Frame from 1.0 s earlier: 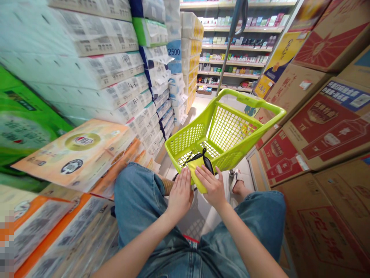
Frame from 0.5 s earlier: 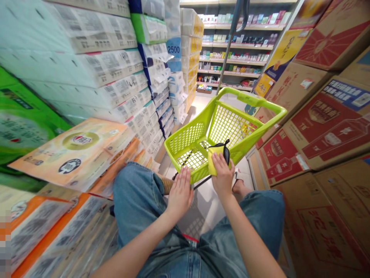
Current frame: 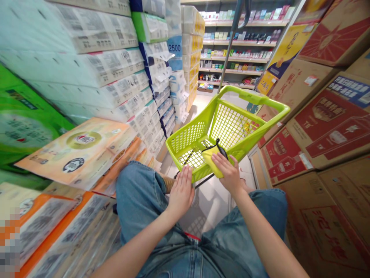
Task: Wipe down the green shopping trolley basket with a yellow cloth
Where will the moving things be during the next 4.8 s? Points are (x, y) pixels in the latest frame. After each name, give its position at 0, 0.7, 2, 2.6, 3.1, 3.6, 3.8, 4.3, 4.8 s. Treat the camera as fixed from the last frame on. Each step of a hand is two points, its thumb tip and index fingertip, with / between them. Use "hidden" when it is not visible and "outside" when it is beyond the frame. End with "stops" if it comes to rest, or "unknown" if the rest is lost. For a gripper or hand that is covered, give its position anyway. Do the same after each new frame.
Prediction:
yellow cloth with black trim: (214, 159) (208, 164) (201, 169) (222, 156) (225, 154) (200, 169) (224, 153) (201, 169) (229, 153)
right hand: (221, 168)/(211, 157) (213, 172)/(204, 162) (203, 181)/(195, 168) (222, 170)/(215, 156) (229, 164)/(220, 154) (207, 182)/(194, 170) (228, 165)/(218, 154) (204, 181)/(195, 168) (226, 165)/(220, 151)

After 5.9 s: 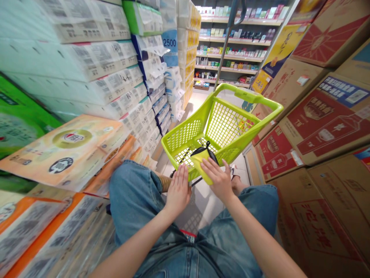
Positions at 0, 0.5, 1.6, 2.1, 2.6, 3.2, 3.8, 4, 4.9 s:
yellow cloth with black trim: (204, 163) (228, 144) (216, 135) (210, 140) (218, 146) (214, 152) (263, 129) (223, 144) (238, 139)
green shopping trolley: (216, 133) (218, 130) (226, 126) (219, 129) (218, 131) (212, 134) stops
left hand: (188, 186)/(187, 167) (187, 179)/(188, 161) (181, 148)/(179, 135) (175, 153)/(171, 140) (211, 159)/(212, 140) (206, 164)/(207, 145) (213, 162)/(216, 146) stops
right hand: (212, 173)/(202, 162) (228, 151)/(219, 143) (218, 139)/(212, 132) (211, 145)/(205, 136) (217, 150)/(211, 141) (213, 156)/(205, 145) (257, 142)/(252, 128) (227, 155)/(218, 143) (243, 150)/(233, 139)

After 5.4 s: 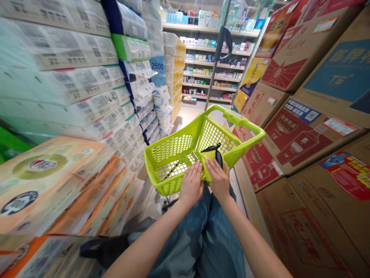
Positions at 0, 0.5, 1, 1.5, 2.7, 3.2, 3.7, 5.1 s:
yellow cloth with black trim: (211, 161) (245, 145) (228, 151) (211, 161) (241, 145) (206, 164) (226, 153) (238, 147)
right hand: (215, 173)/(206, 161) (243, 158)/(237, 146) (233, 162)/(224, 154) (213, 174)/(204, 159) (244, 155)/(236, 145) (212, 176)/(200, 165) (225, 164)/(217, 152) (237, 160)/(230, 148)

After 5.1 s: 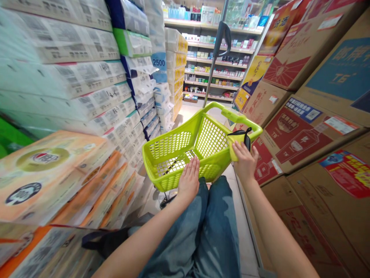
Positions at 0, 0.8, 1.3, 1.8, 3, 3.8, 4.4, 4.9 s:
yellow cloth with black trim: (238, 144) (232, 148) (240, 143) (208, 159) (225, 152) (217, 153) (235, 145) (234, 146)
right hand: (237, 157)/(230, 145) (231, 160)/(224, 147) (243, 154)/(235, 144) (213, 171)/(204, 161) (226, 163)/(218, 150) (219, 166)/(210, 153) (232, 159)/(225, 146) (237, 157)/(228, 147)

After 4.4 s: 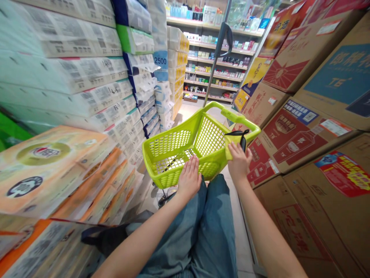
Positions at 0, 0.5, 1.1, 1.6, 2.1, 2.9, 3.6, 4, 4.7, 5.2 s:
yellow cloth with black trim: (234, 144) (233, 145) (215, 152) (214, 153) (239, 142) (229, 148) (228, 148) (229, 147) (226, 149) (205, 158)
right hand: (231, 158)/(225, 145) (236, 156)/(228, 146) (226, 162)/(213, 153) (216, 166)/(207, 152) (238, 153)/(231, 143) (228, 159)/(219, 148) (226, 160)/(219, 148) (233, 158)/(225, 149) (231, 159)/(222, 150) (208, 168)/(199, 157)

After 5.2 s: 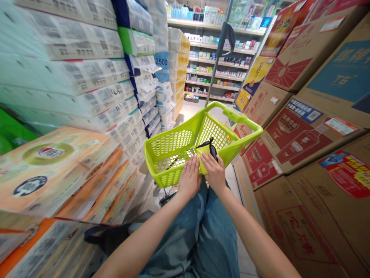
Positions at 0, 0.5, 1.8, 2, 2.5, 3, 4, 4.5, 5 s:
yellow cloth with black trim: (206, 158) (230, 149) (227, 147) (235, 145) (220, 150) (205, 157) (238, 141) (211, 154) (210, 155)
right hand: (210, 168)/(200, 156) (228, 161)/(221, 147) (232, 159)/(223, 148) (234, 157)/(228, 144) (227, 161)/(217, 150) (210, 168)/(200, 155) (240, 153)/(232, 141) (220, 165)/(208, 154) (211, 165)/(203, 153)

